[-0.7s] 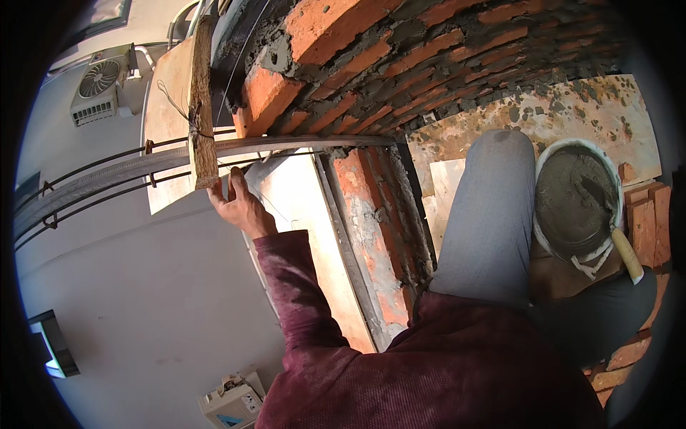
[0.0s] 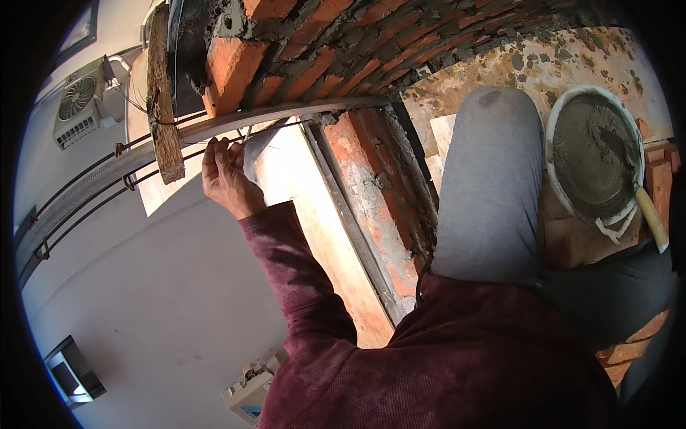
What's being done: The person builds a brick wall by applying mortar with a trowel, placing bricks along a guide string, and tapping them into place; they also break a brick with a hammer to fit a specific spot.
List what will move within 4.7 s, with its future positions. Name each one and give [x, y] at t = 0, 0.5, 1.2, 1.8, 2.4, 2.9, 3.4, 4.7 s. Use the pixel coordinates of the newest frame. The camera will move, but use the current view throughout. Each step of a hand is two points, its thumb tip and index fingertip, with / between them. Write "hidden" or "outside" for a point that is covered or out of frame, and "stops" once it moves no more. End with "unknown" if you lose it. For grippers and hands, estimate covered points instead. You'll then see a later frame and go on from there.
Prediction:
thin white guide string: [213, 26] [219, 29] outside outside outside hidden hidden outside
left hand: [219, 145]/[217, 140] [225, 149]/[228, 143] [211, 132]/[221, 123] [228, 104]/[215, 96] [201, 118]/[205, 107] [213, 134]/[218, 127] [229, 132]/[224, 132] [149, 208]/[143, 127]
right hand: [629, 239]/[625, 202] [247, 118]/[258, 113] [224, 117]/[230, 108] [230, 135]/[229, 126] [249, 128]/[233, 126] [195, 117]/[191, 108] [219, 77]/[227, 61] [82, 226]/[83, 181]

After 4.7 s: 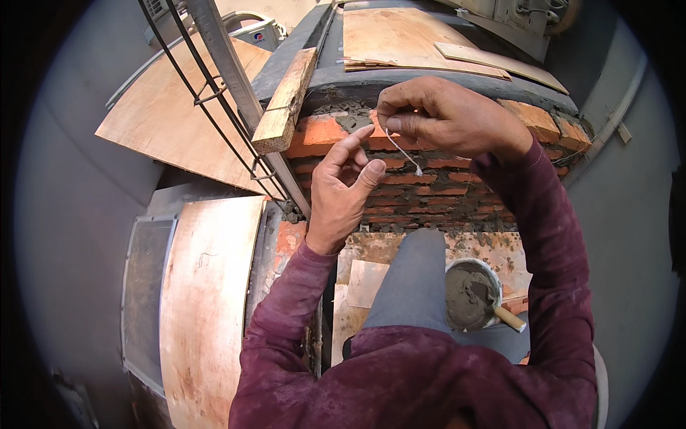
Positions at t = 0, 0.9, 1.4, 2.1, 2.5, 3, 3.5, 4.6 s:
thin white guide string: [399, 148] [348, 104] [343, 35] [292, 96] [278, 83] [273, 72] [428, 76] [416, 88]
left hand: [381, 161]/[372, 133] [350, 136]/[337, 126] [182, 139]/[188, 131] [252, 124]/[256, 119] [242, 104]/[258, 100] [232, 98]/[245, 85] [200, 143]/[208, 141] [255, 122]/[242, 129]
right hand: [390, 129]/[395, 126] [343, 137]/[358, 135] [370, 15]/[379, 22] [323, 57]/[327, 58] [294, 73]/[296, 73] [295, 65]/[294, 66] [272, 97]/[274, 103] [275, 108]/[275, 104]

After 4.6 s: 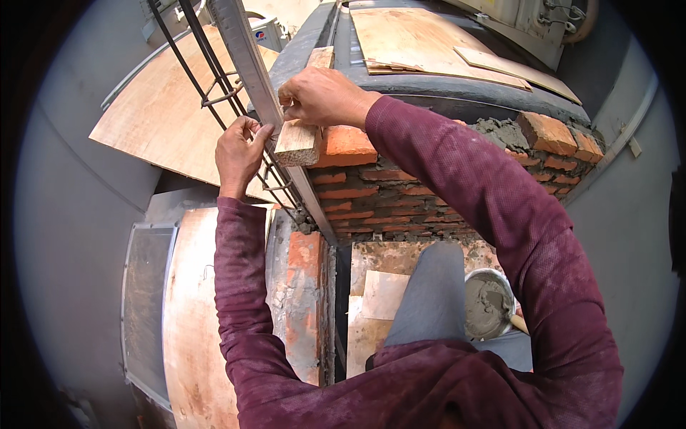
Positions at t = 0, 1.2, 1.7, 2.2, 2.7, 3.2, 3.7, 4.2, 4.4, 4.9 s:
thin white guide string: [450, 99] [466, 101] [435, 99] [429, 101] [451, 98] [462, 101] [466, 100] [465, 99] [457, 103] [476, 100]
left hand: [271, 127]/[255, 135] [268, 129]/[257, 138] [270, 132]/[265, 136] [276, 147]/[273, 147] [249, 137]/[248, 134] [231, 136]/[234, 132] [226, 145]/[230, 139] [243, 141]/[248, 138] [245, 144]/[233, 135] [227, 116]/[226, 120]
right hand: [297, 113]/[296, 108] [294, 119]/[272, 118] [257, 159]/[262, 148] [233, 156]/[240, 157] [241, 167]/[246, 157] [235, 159]/[238, 154] [234, 157]/[239, 153] [224, 116]/[232, 114] [201, 132]/[206, 119] [208, 166]/[217, 141]

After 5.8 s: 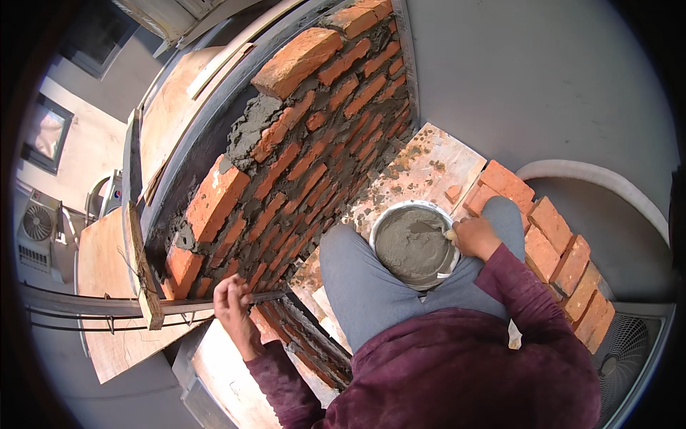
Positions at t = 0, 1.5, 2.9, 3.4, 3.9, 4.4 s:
thin white guide string: [209, 134] [205, 133] [222, 131] [243, 115] [260, 97] [274, 67]
left hand: [230, 284]/[231, 278] [156, 214]/[153, 206] outside outside outside outside
right hand: [457, 243]/[460, 233] [444, 243]/[449, 238] outside [414, 1]/[407, 5] outside outside

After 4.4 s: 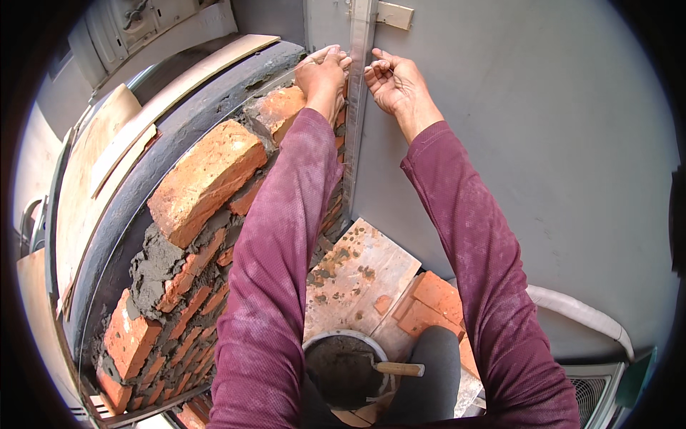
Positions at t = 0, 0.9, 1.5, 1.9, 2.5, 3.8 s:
thin white guide string: [188, 152] [204, 134] [199, 143] [200, 147] [199, 167] [201, 158]
left hand: [336, 46]/[337, 48] [336, 46]/[342, 52] [345, 45]/[350, 51] [368, 54]/[350, 49] [370, 45]/[343, 41] [380, 47]/[354, 32]
right hand: [383, 53]/[375, 51] [389, 54]/[383, 55] [403, 63]/[393, 57] [374, 65]/[383, 66] [342, 21]/[342, 18] [457, 126]/[434, 100]

